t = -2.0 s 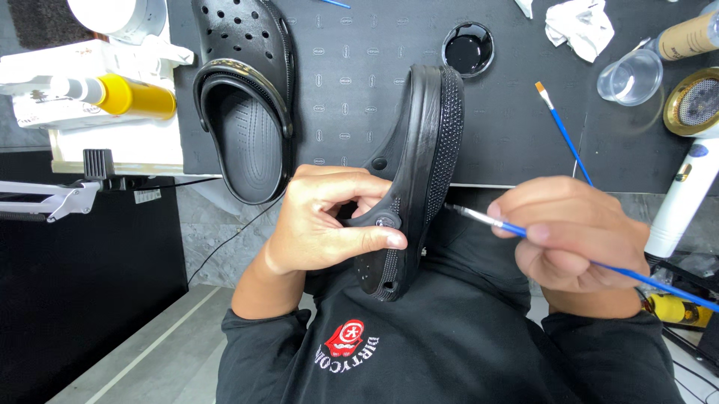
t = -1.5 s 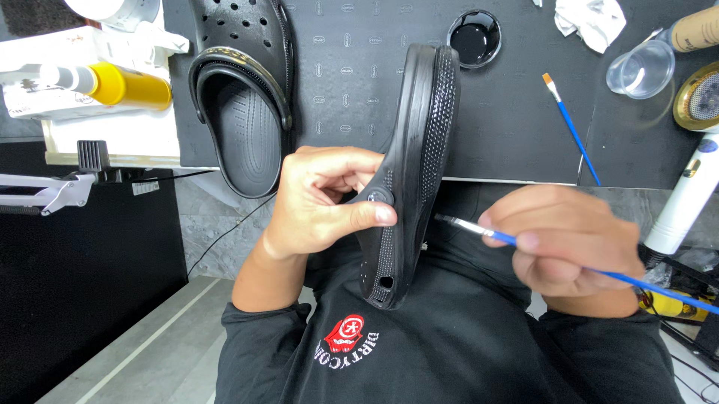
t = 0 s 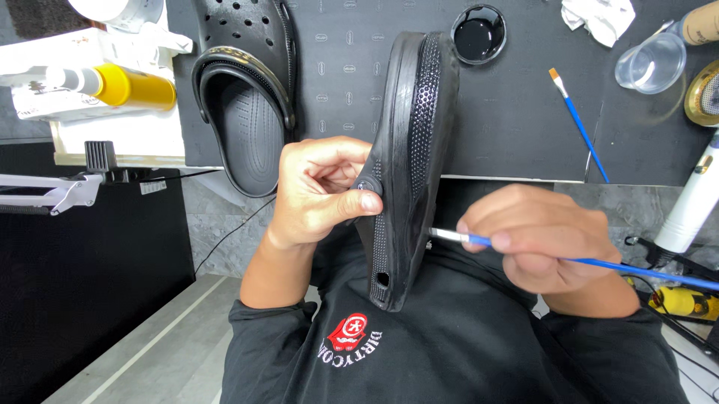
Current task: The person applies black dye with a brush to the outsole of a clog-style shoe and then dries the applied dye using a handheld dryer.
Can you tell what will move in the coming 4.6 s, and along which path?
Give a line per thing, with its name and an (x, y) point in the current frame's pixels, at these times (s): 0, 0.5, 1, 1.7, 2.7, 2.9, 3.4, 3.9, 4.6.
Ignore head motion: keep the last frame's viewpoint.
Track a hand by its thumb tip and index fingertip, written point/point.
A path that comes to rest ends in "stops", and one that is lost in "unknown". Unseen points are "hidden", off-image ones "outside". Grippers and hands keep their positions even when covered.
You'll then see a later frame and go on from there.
black clog shoe: (407, 168) (406, 168) (408, 168) (412, 172) (414, 176) (412, 178) (416, 177) (420, 179) (423, 176)
blue-handled paintbrush: (571, 258) (570, 263) (573, 260) (582, 242) (579, 236) (569, 251) (569, 256) (569, 255) (581, 267)
left hand: (381, 202)/(386, 159) (379, 202)/(385, 159) (377, 204)/(384, 161) (384, 210)/(390, 167) (397, 228)/(400, 181) (394, 217)/(399, 174) (406, 233)/(403, 183) (413, 243)/(406, 189) (418, 253)/(404, 199)
right hand: (524, 260)/(497, 233) (515, 268)/(488, 244) (514, 257)/(489, 236) (522, 234)/(514, 205) (574, 251)/(546, 207) (532, 254)/(514, 225) (531, 266)/(523, 234) (514, 244)/(515, 216) (525, 213)/(530, 221)

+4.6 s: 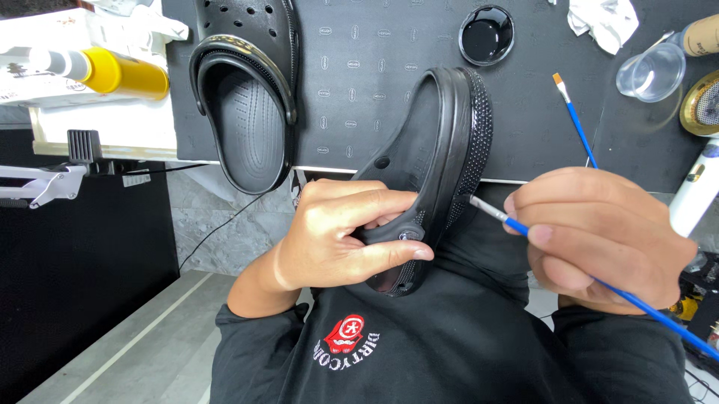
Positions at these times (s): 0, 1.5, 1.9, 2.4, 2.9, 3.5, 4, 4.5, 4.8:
black clog shoe: (431, 180) (426, 184) (430, 184) (431, 188) (432, 188) (433, 193) (431, 194) stops
blue-handled paintbrush: (590, 275) (634, 247) (635, 252) (652, 218) (636, 238) (640, 255) (640, 293) (680, 243) outside
left hand: (425, 257)/(412, 202) (419, 259)/(412, 206) (419, 260)/(414, 206) (416, 263)/(411, 214) (417, 264)/(413, 215) (417, 272)/(413, 226) (415, 272)/(409, 227) (416, 279)/(414, 234) (416, 282)/(413, 236)
right hand: (533, 219)/(541, 228) (629, 279)/(594, 224) (575, 255)/(552, 212) (630, 229)/(604, 189) (578, 237)/(565, 215) (576, 229)/(574, 226) (541, 290)/(533, 263) (615, 229)/(612, 211) (681, 214)/(657, 186)

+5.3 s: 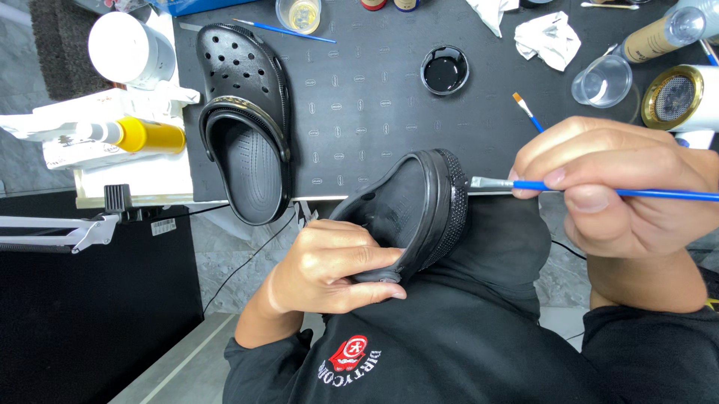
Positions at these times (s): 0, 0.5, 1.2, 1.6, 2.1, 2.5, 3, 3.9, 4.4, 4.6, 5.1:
black clog shoe: (407, 219) (405, 220) (326, 86) (347, 63) (340, 71) (340, 75) (346, 65) (345, 124) (345, 146) (343, 142) (320, 136)
blue-handled paintbrush: (595, 190) (596, 168) (558, 101) (477, 108) (473, 105) (478, 120) stops
white and gold hair dryer: (683, 101) (683, 101) (683, 101) (683, 101) (683, 101) (718, 83) (627, 245) (615, 258) (580, 326) (622, 356) (645, 367)
left hand: (402, 294)/(398, 254) (402, 294)/(398, 255) (355, 192)/(317, 173) (350, 143)/(341, 151) (359, 163)/(354, 157) (359, 151)/(353, 147) (370, 147)/(361, 147) (364, 198)/(360, 196) (365, 214)/(364, 213) (369, 208)/(360, 213) (376, 181)/(312, 132)
right hand: (573, 180)/(560, 172) (563, 159)/(549, 158) (523, 74)/(522, 67) (477, 115)/(459, 88) (490, 105)/(467, 88) (648, 175)/(691, 164) (638, 290)/(613, 224) (582, 323)/(582, 271) (570, 348)/(590, 309) (586, 370)/(633, 314) (582, 365)/(649, 309)

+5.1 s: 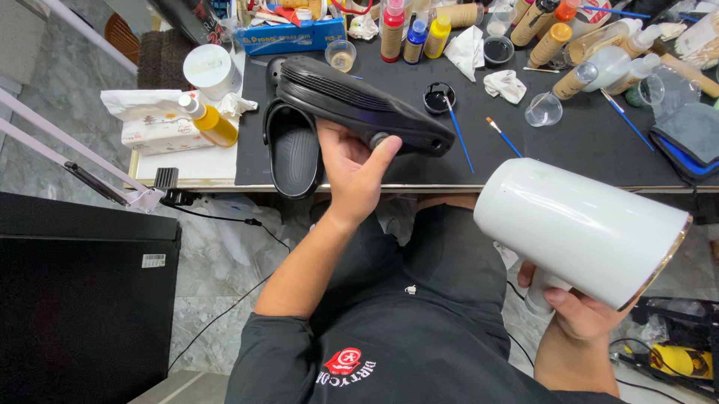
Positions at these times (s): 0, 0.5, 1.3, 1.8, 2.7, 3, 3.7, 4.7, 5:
black clog shoe: (362, 107) (369, 126) (349, 112) (341, 100) (346, 101) (345, 105) (331, 111) (343, 112) (348, 109)
white and gold hair dryer: (579, 231) (544, 204) (600, 266) (546, 208) (541, 219) (527, 232) (510, 256) (495, 255) (523, 257)
left hand: (395, 142)/(356, 105) (374, 164)/(351, 123) (393, 158)/(404, 143) (386, 157)/(394, 153) (386, 163)/(392, 160) (388, 169)/(396, 160) (381, 175)/(390, 166) stops
right hand: (550, 289)/(586, 235) (536, 271)/(546, 227) (619, 283)/(650, 248) (543, 246)/(558, 225) (525, 247)/(546, 226) (519, 261)/(536, 234) (511, 275)/(528, 254) (510, 274)/(521, 259) (548, 262)/(567, 236)

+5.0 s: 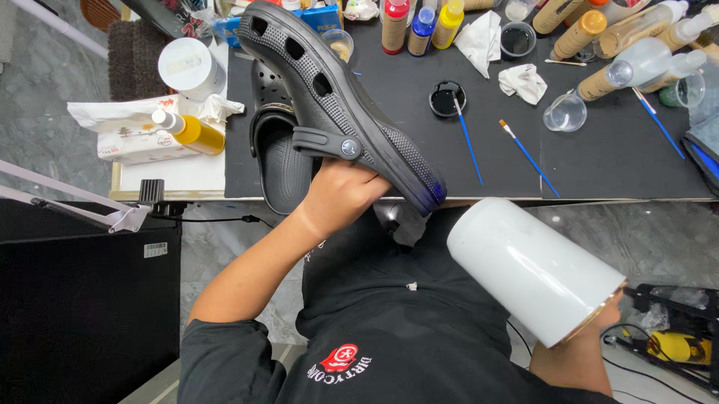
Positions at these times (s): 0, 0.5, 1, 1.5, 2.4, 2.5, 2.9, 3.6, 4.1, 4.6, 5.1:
black clog shoe: (342, 110) (384, 135) (392, 163) (388, 163) (389, 148) (386, 141) (387, 141) (389, 157) (399, 162) (398, 157) (379, 120)
white and gold hair dryer: (535, 269) (593, 273) (578, 86) (579, 76) (565, 47) (578, 31) (569, 51) (567, 48) (545, 79) (530, 113) (512, 132)
left hand: (378, 184)/(389, 176) (390, 206)/(385, 204) (378, 225)/(372, 225) (368, 222)/(355, 218) (363, 198)/(355, 181) (360, 193)/(352, 175) (400, 211)/(371, 136) (363, 168)/(384, 147) (380, 166)/(395, 136) (388, 156)/(397, 126) (388, 158)/(397, 128)
right hand: (560, 273)/(583, 246) (642, 269)/(655, 237) (630, 161)/(611, 138) (621, 151)/(613, 132) (615, 102)/(587, 53) (629, 90)/(600, 41) (603, 132)/(584, 91) (607, 122)/(594, 96) (606, 151)/(594, 109) (574, 168)/(578, 107) (563, 175)/(571, 123)

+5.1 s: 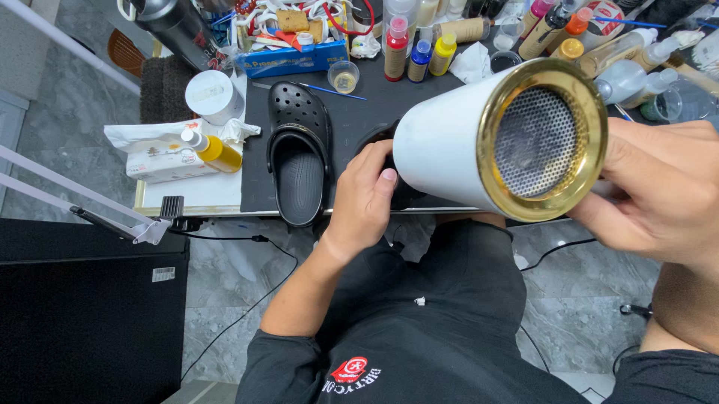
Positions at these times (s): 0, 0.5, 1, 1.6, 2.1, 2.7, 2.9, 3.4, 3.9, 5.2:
black clog shoe: (384, 137) (391, 189) (394, 177) (375, 157) (325, 168) (316, 173) (317, 169) (329, 152) (331, 160) (323, 231)
white and gold hair dryer: (499, 140) (560, 138) (585, 204) (586, 270) (533, 266) (514, 267) (513, 276) (516, 282) (519, 292) (508, 308)
left hand: (393, 168)/(400, 144) (392, 200)/(391, 176) (391, 190)/(400, 177) (443, 202)/(399, 171) (426, 208)/(384, 182) (410, 208)/(394, 191) (410, 208)/(387, 187) (420, 201)/(388, 182) (420, 206)/(384, 181) (420, 267)/(374, 243)
right hand: (547, 176)/(547, 129) (583, 198)/(583, 188) (577, 229)/(598, 205) (618, 268)/(663, 249) (558, 268)/(579, 244) (545, 257)/(558, 233) (554, 259)/(564, 236) (542, 268)/(528, 246) (544, 269)/(510, 252) (553, 284)/(503, 276)

